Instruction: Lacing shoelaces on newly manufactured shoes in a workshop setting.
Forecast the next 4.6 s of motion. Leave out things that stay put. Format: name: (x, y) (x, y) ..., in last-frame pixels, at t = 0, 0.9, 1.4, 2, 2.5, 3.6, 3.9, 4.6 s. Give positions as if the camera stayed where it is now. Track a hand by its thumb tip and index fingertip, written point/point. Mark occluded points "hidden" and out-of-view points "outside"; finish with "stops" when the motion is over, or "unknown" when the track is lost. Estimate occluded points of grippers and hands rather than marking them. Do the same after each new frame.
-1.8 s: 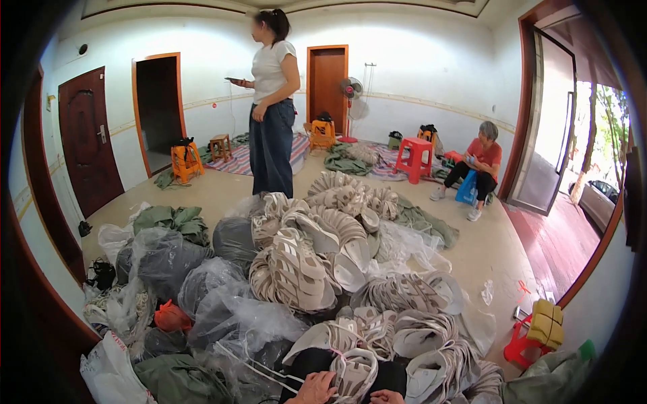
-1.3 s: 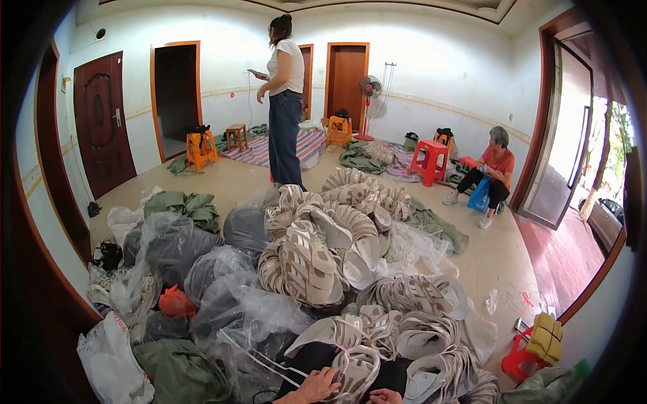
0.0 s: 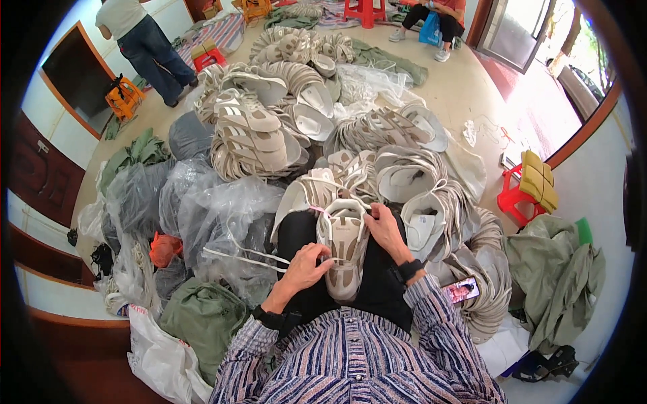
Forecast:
beige sneaker upper: (344, 247) (345, 246) (339, 246) (288, 223) (278, 205) (303, 201) stops
white shoelace: (283, 263) (286, 262) (299, 256) hidden hidden hidden hidden hidden
left hand: (329, 261)/(326, 254) (272, 219)/(269, 217) (279, 234)/(274, 237) (271, 203)/(273, 188) (230, 225)/(240, 215) (324, 231)/(318, 229) (327, 241)/(328, 235) (335, 261)/(332, 259)
right hand: (365, 217)/(371, 211) (349, 206)/(347, 211) (349, 223)/(344, 214) (324, 190)/(318, 178) (296, 270)/(289, 259) (354, 228)/(356, 217) (359, 237)/(359, 223) (361, 254)/(360, 254)

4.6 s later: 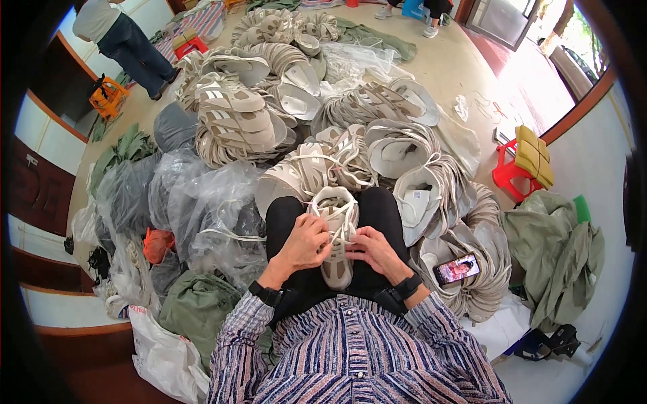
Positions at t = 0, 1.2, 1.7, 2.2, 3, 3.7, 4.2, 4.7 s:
white shoelace: (338, 234) (334, 233) (331, 239) (331, 246) (329, 245) (324, 257) (328, 234) (326, 232)
left hand: (328, 243)/(324, 241) (327, 241)/(325, 235) (350, 271)/(348, 271) (315, 226)/(310, 227) (350, 298)/(341, 296) (332, 302)/(336, 303) (274, 231)/(272, 223) (307, 236)/(309, 243)
right hand: (354, 233)/(353, 234) (338, 255)/(344, 255) (354, 239)/(352, 252) (346, 255)/(347, 256) (323, 242)/(331, 249) (307, 264)/(305, 266) (356, 235)/(353, 228) (348, 240)/(346, 233)

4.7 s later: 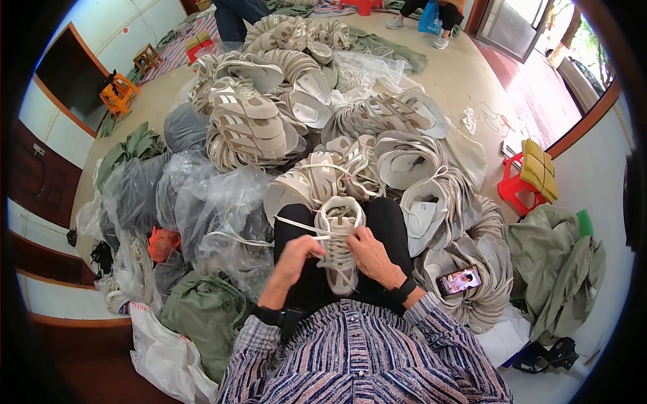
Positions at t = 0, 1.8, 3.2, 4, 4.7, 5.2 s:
white shoelace: (332, 240) (323, 239) (309, 238) (317, 239) (328, 256) hidden
left hand: (313, 244)/(315, 251) (352, 253)/(345, 250) (273, 234)/(253, 216) (324, 250)/(320, 253) (315, 240)/(311, 248) (307, 242)/(304, 246)
right hand: (354, 249)/(352, 242) (337, 285)/(340, 276) (327, 242)/(333, 243) (335, 255)/(340, 257) (315, 314)/(316, 309) (320, 301)/(322, 296)

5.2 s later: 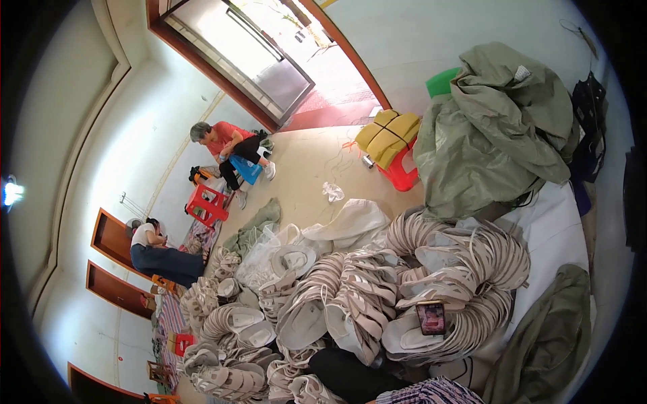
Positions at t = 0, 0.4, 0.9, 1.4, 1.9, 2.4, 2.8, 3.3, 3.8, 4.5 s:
beige sneaker upper: (313, 392) (313, 392) (313, 392) (313, 392) (318, 403) (320, 402) (321, 401) (318, 402) (314, 400) (305, 402)
left hand: outside outside outside outside outside/(318, 401) (329, 403)/(325, 398) (335, 398)/(332, 398) outside (334, 394)/(335, 397) (332, 394)/(337, 400)
right hand: outside outside outside (334, 392)/(336, 392) (331, 395)/(328, 393) (337, 400)/(333, 396) (337, 387)/(342, 384) (335, 400)/(332, 399) outside outside

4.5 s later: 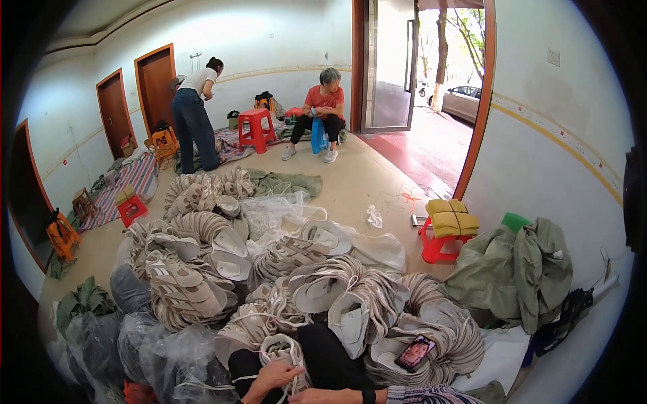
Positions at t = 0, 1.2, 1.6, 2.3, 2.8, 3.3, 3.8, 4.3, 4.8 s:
white shoelace: (288, 376) (261, 370) (273, 371) (273, 369) (275, 371) (274, 373) (272, 375) (279, 375) (281, 381)
left hand: (300, 369)/(293, 377) (213, 335)/(203, 321) (272, 377)/(274, 379) (276, 377)/(276, 375) (277, 370)/(277, 380) (297, 385)/(292, 382) (276, 378)/(275, 384) outside (276, 378)/(284, 384)
right hand: outside (294, 381)/(290, 377) (290, 374)/(289, 371) (280, 375)/(284, 370) (283, 384)/(287, 382) (273, 373)/(287, 381) outside (276, 386)/(284, 386) outside

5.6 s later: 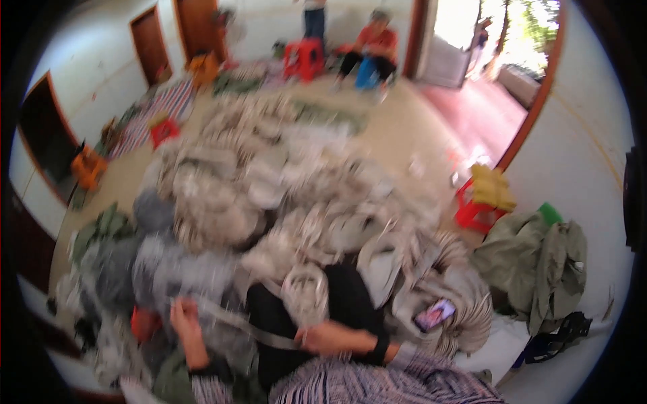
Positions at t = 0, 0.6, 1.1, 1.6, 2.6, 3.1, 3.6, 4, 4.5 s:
white shoelace: (258, 333) (292, 305) (299, 305) (297, 305) (297, 307) (321, 325) (315, 339) (268, 299) (269, 298)
left hand: (177, 300)/(180, 299) (318, 315)/(315, 310) (319, 320)/(313, 319) (324, 312)/(316, 316) (320, 320)/(315, 320) (323, 362)/(325, 365) (288, 362)/(295, 361) (192, 276)/(197, 276) (192, 247)/(190, 235)
right hand: (305, 346)/(299, 342) (331, 311)/(332, 310) (328, 314)/(324, 309) (321, 336)/(315, 332) (312, 349)/(310, 344) (329, 325)/(326, 326) (357, 329)/(358, 328) (341, 314)/(340, 311) (314, 319)/(311, 311)

